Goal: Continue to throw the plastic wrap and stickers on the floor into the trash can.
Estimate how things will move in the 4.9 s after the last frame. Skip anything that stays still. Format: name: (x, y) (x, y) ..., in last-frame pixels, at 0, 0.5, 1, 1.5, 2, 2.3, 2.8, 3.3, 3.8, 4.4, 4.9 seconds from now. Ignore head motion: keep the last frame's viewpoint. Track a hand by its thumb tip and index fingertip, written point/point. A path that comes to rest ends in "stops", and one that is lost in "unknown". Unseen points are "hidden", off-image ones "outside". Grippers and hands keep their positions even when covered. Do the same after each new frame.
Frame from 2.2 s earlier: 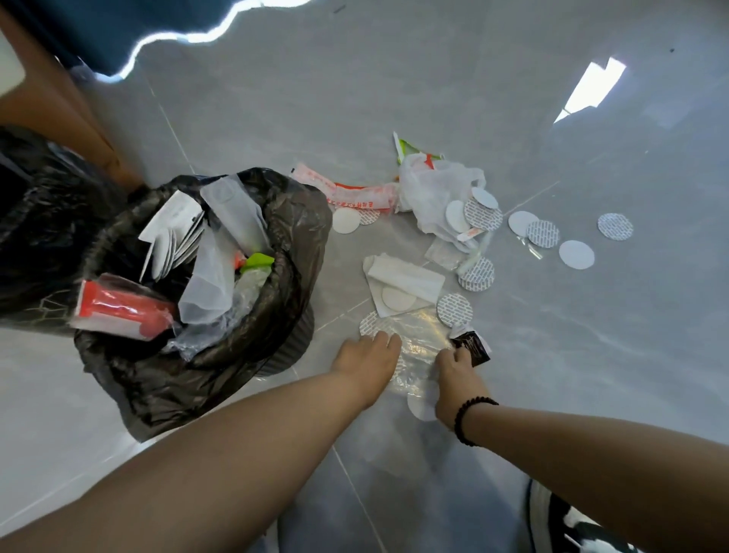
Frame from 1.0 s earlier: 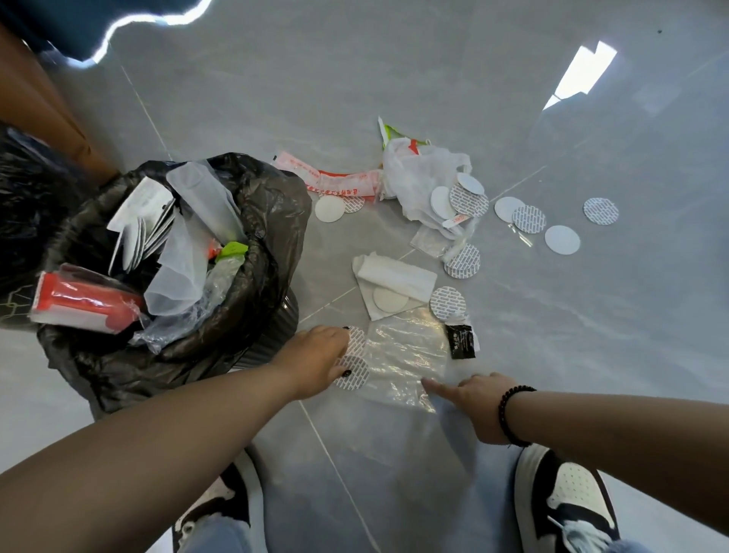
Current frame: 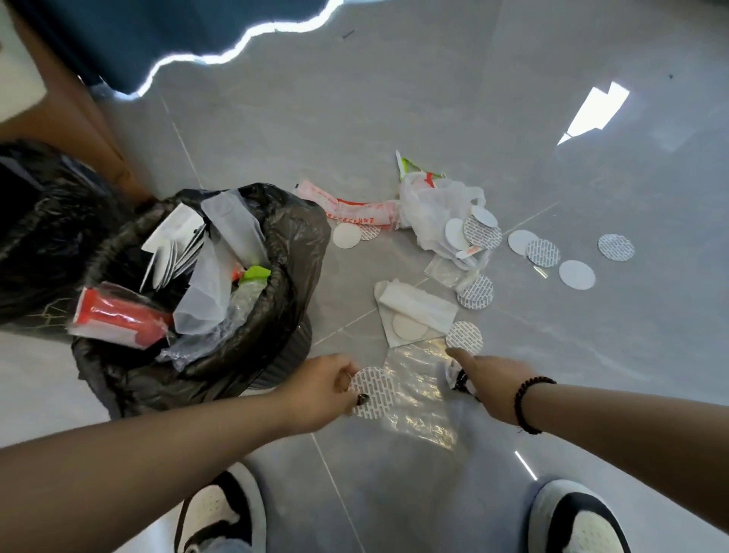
pair of printed round stickers: (371, 392) (226, 250) (136, 250) (161, 270) stops
white round sticker: hidden hidden (278, 256) (241, 232) (259, 277) stops
small black and white packet: (461, 381) (438, 384) (230, 230) (187, 238) (237, 243) stops
clear plastic zip bag: (421, 393) (421, 393) (421, 393) (421, 393) (421, 393) (421, 393) (396, 370) (390, 359) (442, 469) hidden hidden
left hand: (358, 399)/(357, 388) (195, 262)/(195, 246) (106, 253)/(103, 229) (119, 296)/(129, 261) (153, 318)/(173, 290) (217, 358)/(225, 332) (231, 351)/(248, 329) (378, 361)/(384, 323) (356, 393)/(374, 379) unknown
right hand: (487, 390)/(450, 349) (435, 382)/(424, 376) (233, 259)/(203, 224) (209, 217)/(182, 184) (262, 234)/(248, 211) (358, 341)/(351, 300) (419, 376)/(415, 372) (421, 366)/(409, 374) (492, 399)/(467, 372) unknown

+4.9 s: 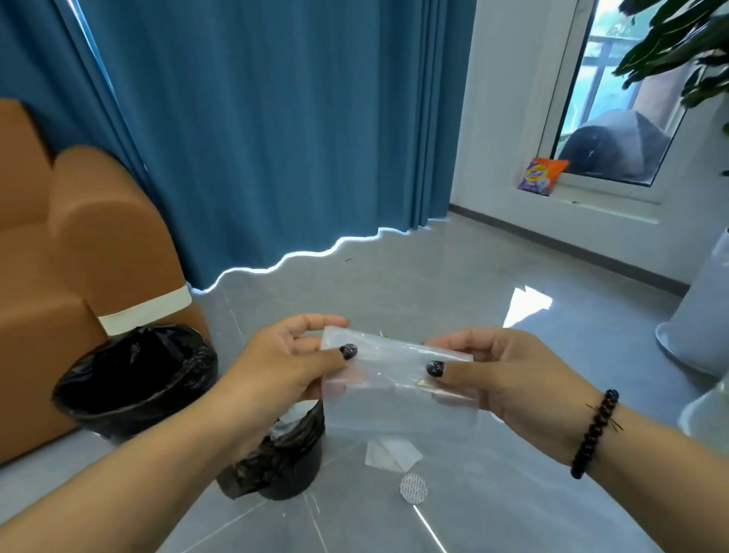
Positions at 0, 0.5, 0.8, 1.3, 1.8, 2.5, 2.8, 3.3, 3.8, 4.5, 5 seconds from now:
clear plastic zip bag: (399, 384) (371, 388) (356, 388) (340, 387) (216, 386) (241, 382) stops
printed round sticker: (413, 488) (413, 488) (413, 488) (413, 488) (413, 488) (408, 483) (405, 486) (392, 460) (361, 437) (297, 391) (234, 357)
white folded tissue paper: (393, 455) (393, 455) (393, 455) (393, 455) (393, 455) (393, 455) (393, 455) (388, 444) (377, 440) (294, 365) (302, 376)
left hand: (354, 354)/(355, 328) (340, 342)/(352, 348) (332, 353)/(348, 355) (331, 374)/(335, 370) (195, 392)/(202, 379) (220, 399)/(231, 390) (228, 395)/(230, 413) (231, 410)/(231, 393) (293, 450)/(303, 427) (286, 403)/(280, 377) (222, 366)/(227, 359)
right hand: (431, 378)/(420, 359) (416, 354)/(408, 355) (400, 377)/(395, 362) (399, 393)/(384, 382) (399, 462)/(386, 447) (405, 494)/(402, 458) (400, 499)/(398, 468) (390, 462)/(400, 440) (387, 447)/(392, 451) (295, 389)/(294, 388) (305, 384)/(304, 385)

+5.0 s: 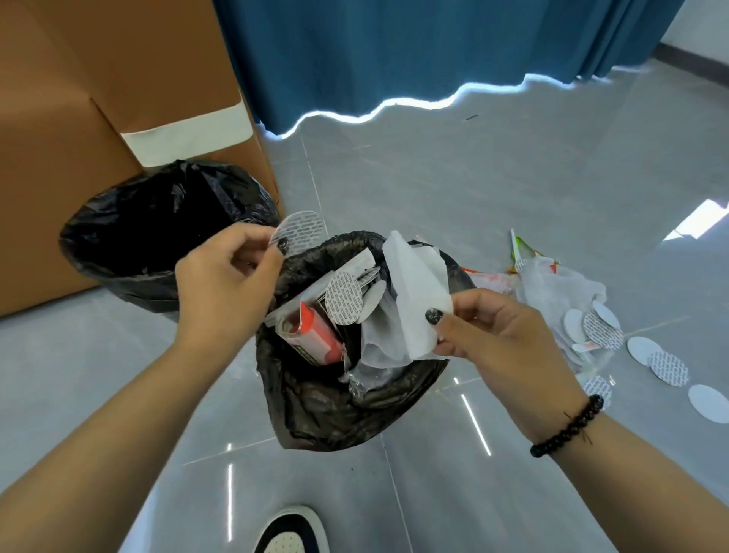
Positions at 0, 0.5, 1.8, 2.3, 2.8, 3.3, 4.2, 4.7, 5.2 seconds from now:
printed round sticker: (298, 234) hidden (342, 264) (342, 264) (342, 264) (342, 264) hidden hidden hidden
white folded tissue paper: (419, 294) (414, 293) (379, 272) (359, 249) stops
long red and white plastic wrapper: (492, 282) (492, 282) (492, 282) (479, 280) (480, 305) (450, 326) (591, 484) (503, 480) (444, 414)
printed round sticker: hidden hidden (517, 335) (550, 453) stops
bunch of three round stickers: hidden hidden (480, 297) (469, 307) (458, 316) (444, 378) hidden hidden hidden
left hand: (276, 245)/(285, 234) (299, 264)/(324, 235) (384, 309)/(386, 304) (357, 390)/(374, 357) (349, 354)/(368, 331) (337, 336)/(357, 319) (488, 444)/(496, 425) (476, 457)/(480, 430) (408, 374)/(467, 411)
right hand: (429, 317)/(428, 317) (413, 329)/(415, 330) (511, 359)/(504, 343) (469, 320)/(473, 283) (465, 362)/(478, 330) (447, 369)/(466, 331) (553, 449)/(524, 444) (517, 438)/(481, 439) (493, 389)/(461, 387)

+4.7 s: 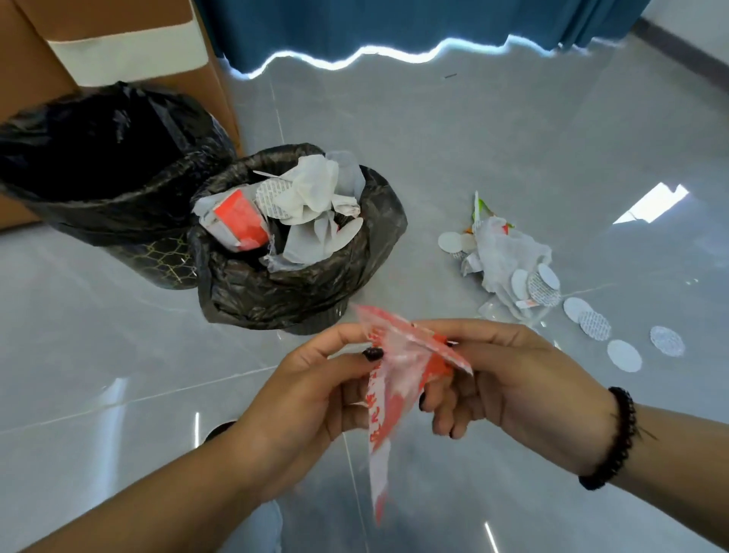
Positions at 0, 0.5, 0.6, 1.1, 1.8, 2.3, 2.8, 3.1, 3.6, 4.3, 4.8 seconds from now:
ribbed trash can with dark liner: (294, 239) (294, 239) (294, 239) (294, 239) (294, 239) (297, 238) (327, 274) (324, 272) (332, 269) (332, 241) (327, 229)
long red and white plastic wrapper: (399, 371) (368, 333) (354, 353) (371, 345) (377, 314) (392, 256) (341, 282) (339, 291) (350, 293) (345, 247) (288, 240)
printed round sticker: (466, 376) (466, 376) (466, 376) (466, 376) (466, 376) (466, 376) (466, 376) (466, 376) (466, 376) (468, 382) (486, 392)
left hand: (394, 370)/(404, 351) (342, 301)/(398, 339) (336, 288)/(396, 330) (373, 348)/(375, 337) (354, 323)/(352, 303) (269, 265)/(267, 272) (319, 332)/(320, 320) (319, 345)/(316, 309) (291, 352)/(337, 305) (317, 307)/(312, 289) (311, 300)/(302, 287)
right hand: (434, 358)/(396, 351) (422, 319)/(396, 320) (416, 323)/(400, 307) (385, 347)/(381, 308) (387, 323)/(386, 285) (403, 259)/(411, 221) (355, 275)/(357, 261) (385, 299)/(368, 302) (396, 292)/(371, 294) (456, 397)/(456, 363) (482, 404)/(486, 364)

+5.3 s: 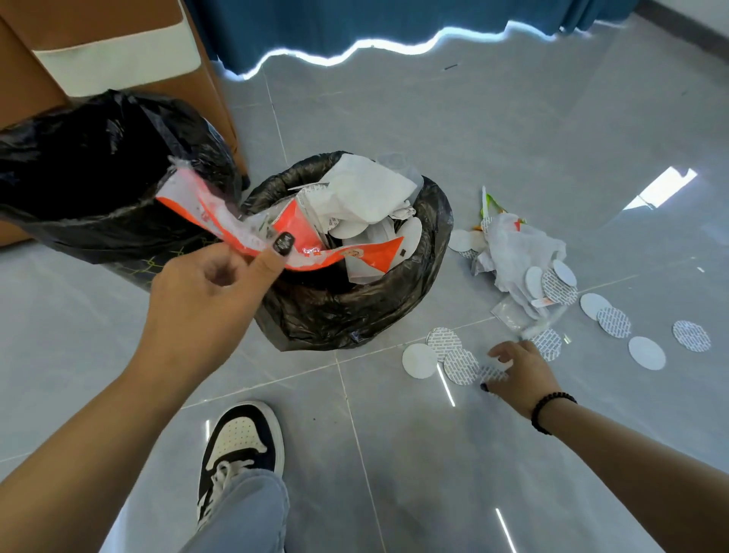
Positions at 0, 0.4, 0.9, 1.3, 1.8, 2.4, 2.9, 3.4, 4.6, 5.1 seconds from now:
long red and white plastic wrapper: (273, 242) (292, 237) (349, 322) (343, 328) (349, 335) (337, 327) (337, 334) (342, 271) (348, 287) (360, 293)
printed round sticker: (492, 374) (480, 278) (399, 272) (391, 297) (397, 329) (383, 299) (376, 332) (399, 258) hidden (404, 250)
left hand: (292, 240)/(256, 288) (254, 250)/(255, 230) (338, 309)/(328, 303) (352, 299)/(315, 257) (330, 283)/(370, 307) (340, 312)/(338, 290) (334, 304)/(349, 301) (324, 270)/(343, 267) (323, 327)/(331, 302) (329, 323)/(337, 316)
right hand: (483, 387)/(489, 357) (463, 275)/(478, 266) (381, 280)/(374, 261) (371, 309)/(369, 288) (372, 314)/(361, 310) (369, 305)/(365, 283) (380, 312)/(369, 320) (403, 253)/(386, 220) (379, 279)/(354, 280) (473, 275)/(463, 262)

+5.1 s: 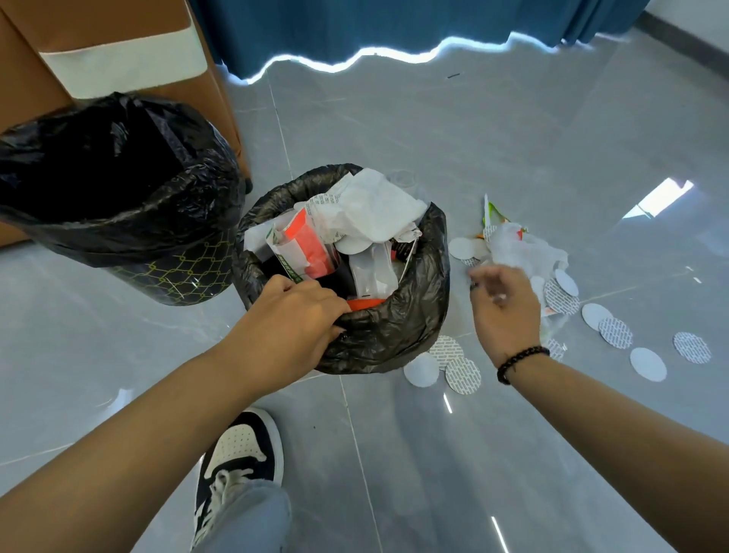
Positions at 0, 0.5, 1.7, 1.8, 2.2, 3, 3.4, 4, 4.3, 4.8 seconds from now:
ribbed trash can with dark liner: (342, 270) (346, 267) (346, 267) (346, 267) (346, 267) (346, 267) (346, 267) (346, 267) (346, 267) (369, 244)
bunch of three round stickers: (443, 366) (433, 359) (435, 372) (424, 382) (427, 394) (353, 276) (346, 262) (378, 256) stops
crumpled white plastic bag: (527, 253) (527, 253) (527, 253) (527, 253) (527, 253) (527, 253) (527, 253) (527, 253) (527, 253) (551, 306)
printed round sticker: (551, 350) (551, 350) (551, 350) (551, 350) (551, 350) (551, 350) (551, 350) (551, 350) (535, 371) (509, 403)
left hand: (333, 332)/(341, 325) (323, 352)/(337, 319) (322, 360)/(340, 318) (321, 361)/(339, 319) (321, 362)/(339, 322) (319, 365)/(336, 318) (320, 370)/(332, 314) (326, 371)/(340, 315) (337, 349)/(353, 292) (362, 295)/(382, 279)
right hand: (478, 284)/(468, 271) (451, 373)/(459, 347) (434, 366)/(443, 347) (420, 383)/(429, 353) (429, 394)/(435, 380) (351, 266)/(343, 234) (344, 239)/(351, 234) (464, 244)/(459, 221) (506, 331)/(525, 307) (484, 410)/(494, 380)

